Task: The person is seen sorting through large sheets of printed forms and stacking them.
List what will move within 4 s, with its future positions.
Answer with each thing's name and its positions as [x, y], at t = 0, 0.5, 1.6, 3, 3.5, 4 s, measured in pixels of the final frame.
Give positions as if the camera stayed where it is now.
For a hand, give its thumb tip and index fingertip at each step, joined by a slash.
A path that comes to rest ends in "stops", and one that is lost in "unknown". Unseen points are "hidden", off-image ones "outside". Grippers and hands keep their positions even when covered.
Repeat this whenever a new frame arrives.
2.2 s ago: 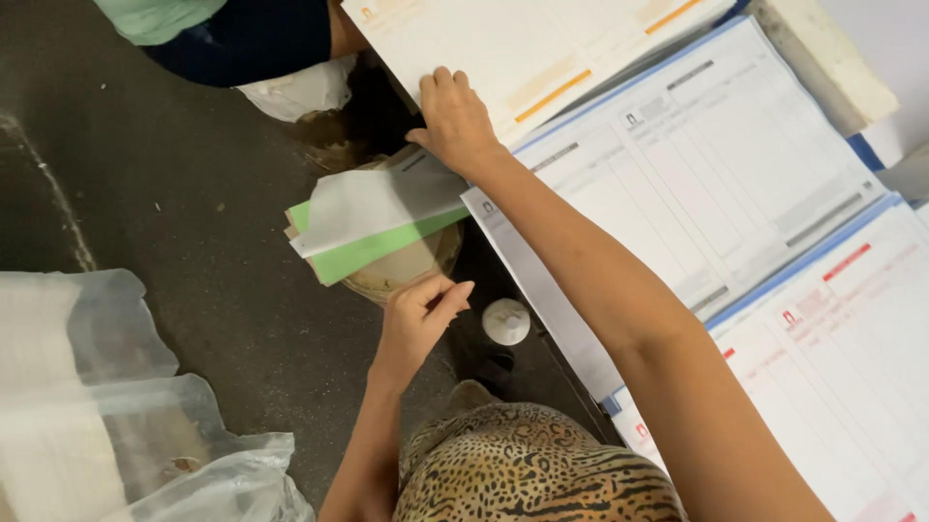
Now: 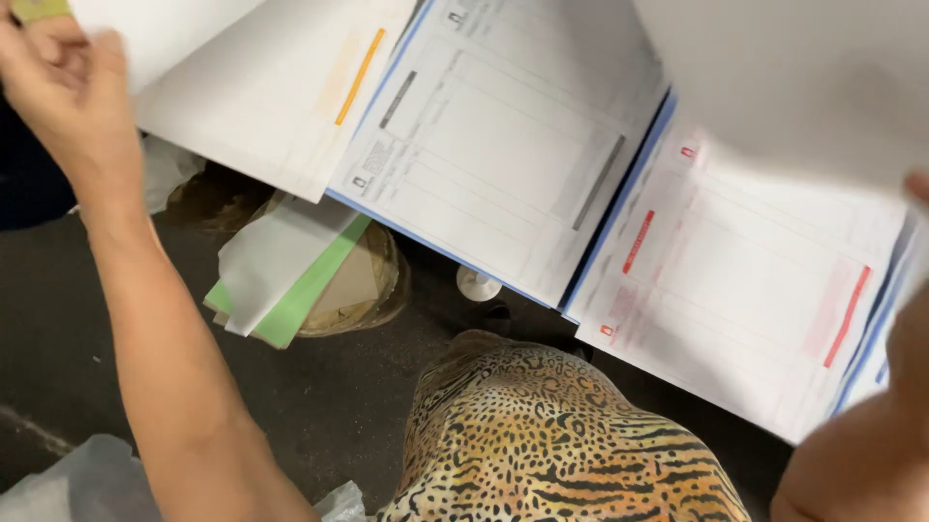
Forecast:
set of printed forms with orange top sheet: hidden [835, 215] outside [918, 245] [907, 242] outside
set of printed forms with orange top sheet: [174, 32] [457, 119] [391, 83] [480, 114] [598, 174] [486, 141]
left hand: [141, 48]/[109, 14] [471, 275]/[475, 257] [378, 193]/[376, 192] [436, 195]/[428, 160] [613, 311]/[621, 308] [541, 264]/[527, 255]

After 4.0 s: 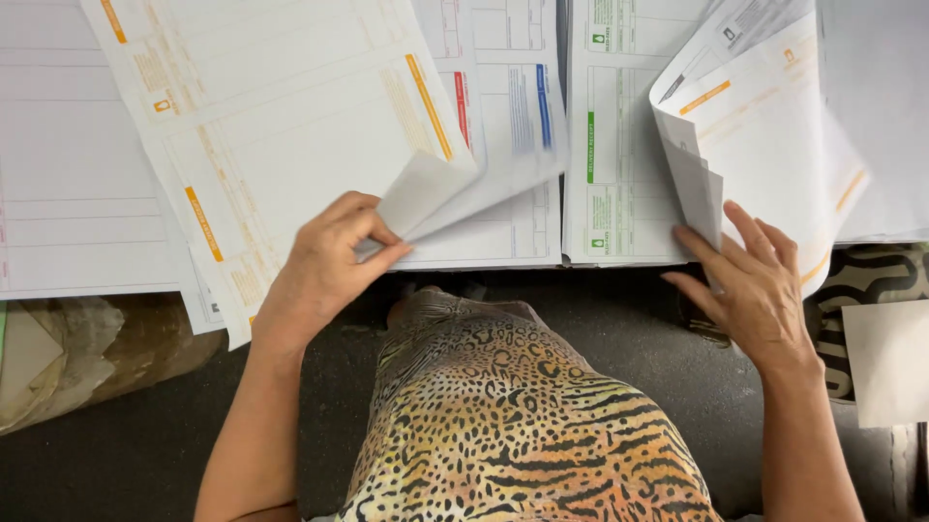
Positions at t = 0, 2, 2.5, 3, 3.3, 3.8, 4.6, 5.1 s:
set of printed forms with orange top sheet: [762, 145] [585, 131] [641, 98] [730, 44] [640, 61] [642, 37] outside [889, 183]
set of printed forms with orange top sheet: [290, 138] [631, 53] hidden hidden hidden hidden hidden hidden
left hand: [404, 249]/[388, 244] [644, 193]/[623, 199] [419, 52]/outside unknown
right hand: [678, 272]/[682, 238] [704, 152]/[696, 143] unknown

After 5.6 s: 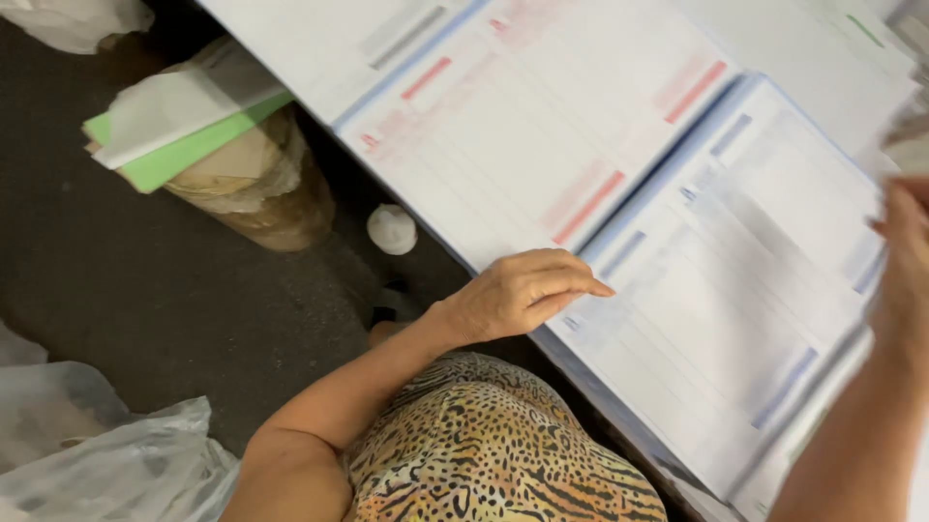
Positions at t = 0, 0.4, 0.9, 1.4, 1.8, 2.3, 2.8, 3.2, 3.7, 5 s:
set of printed forms with orange top sheet: hidden outside outside outside outside [495, 20] [690, 75] [602, 171] [621, 183] [681, 269]
set of printed forms with orange top sheet: hidden hidden hidden hidden outside outside outside outside outside [464, 49]
left hand: [580, 299]/[608, 291] [418, 237]/[430, 223] [288, 210]/[300, 198] outside outside outside [369, 116]/[387, 106] [370, 106]/[360, 92] outside [418, 147]/[408, 142]
right hand: [896, 195]/[889, 186] [352, 17]/[358, 7] outside unknown

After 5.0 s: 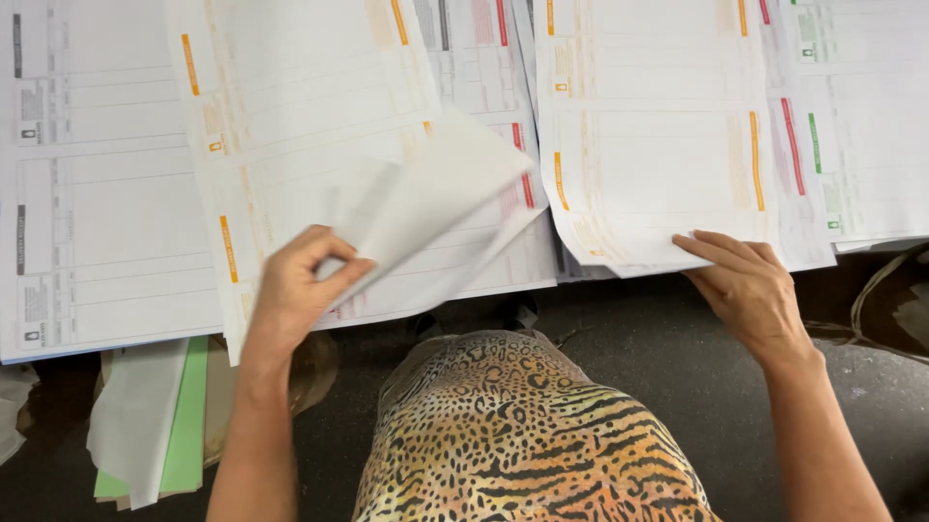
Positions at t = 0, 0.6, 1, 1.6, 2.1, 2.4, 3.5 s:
set of printed forms with orange top sheet: [660, 130] [683, 169] [921, 118] [769, 131] [794, 138] [787, 134] hidden
set of printed forms with orange top sheet: [319, 160] [386, 136] [433, 140] [431, 149] [443, 138] [465, 112] [621, 119]
left hand: [368, 265]/[356, 268] [488, 264]/[526, 238] [499, 271]/[516, 253] [487, 305]/[497, 294] [484, 266]/[470, 255] [458, 229]/[460, 172] [673, 257]/[673, 244]
right hand: [688, 274]/[684, 258] [739, 203]/[738, 197] [872, 189]/[858, 204] [780, 257]/[780, 256] [817, 250]/[826, 253] [831, 236]/[836, 242] [922, 156]/[904, 147]

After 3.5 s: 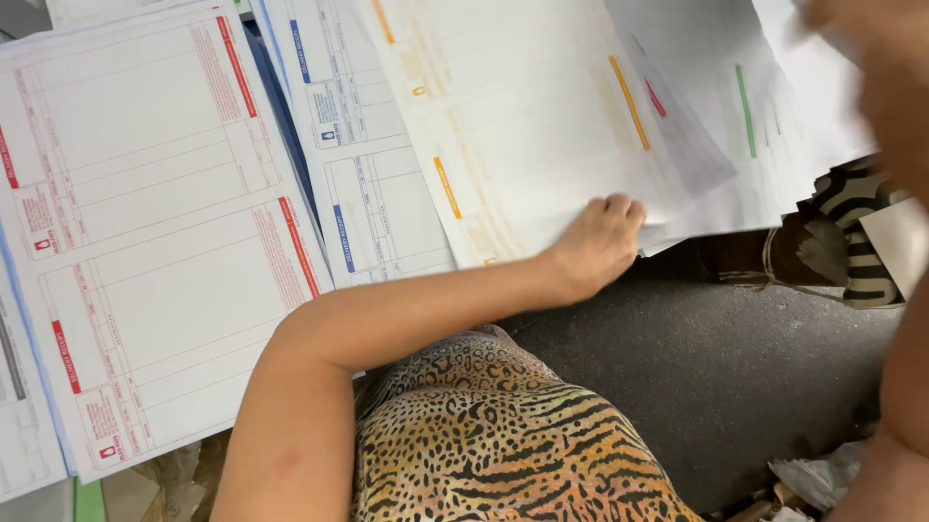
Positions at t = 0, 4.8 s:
left hand: [606, 240]/[605, 227] outside

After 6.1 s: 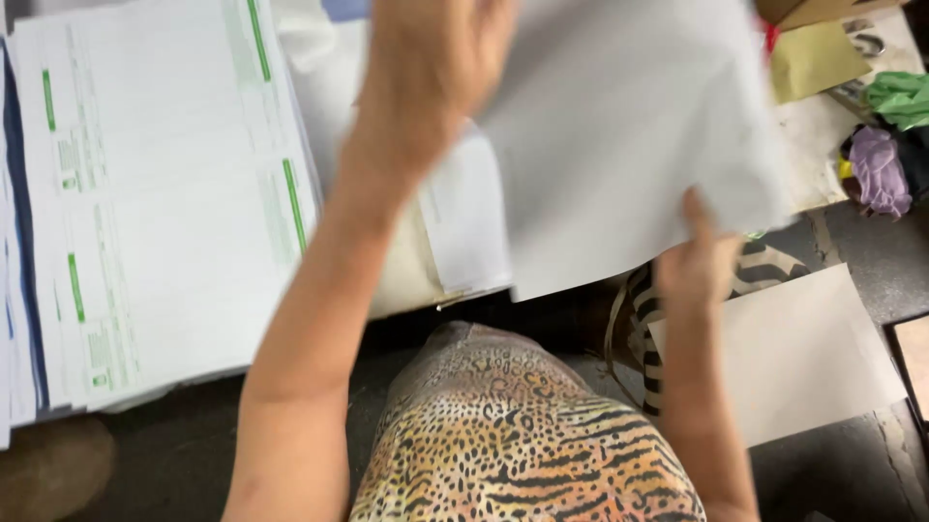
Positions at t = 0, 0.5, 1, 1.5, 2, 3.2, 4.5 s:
set of printed forms with orange top sheet: [624, 138] [485, 147] [468, 160] hidden hidden hidden hidden
thick stack of face-down white sheets: [464, 218] [464, 218] [464, 218] [523, 166] [578, 165] [816, 70] [776, 25]
right hand: [687, 189]/[723, 169] [568, 235]/[565, 227] [595, 266]/[607, 247] [582, 257]/[585, 224] [542, 264]/[539, 248] [775, 148]/[762, 131] [848, 108]/[876, 75]

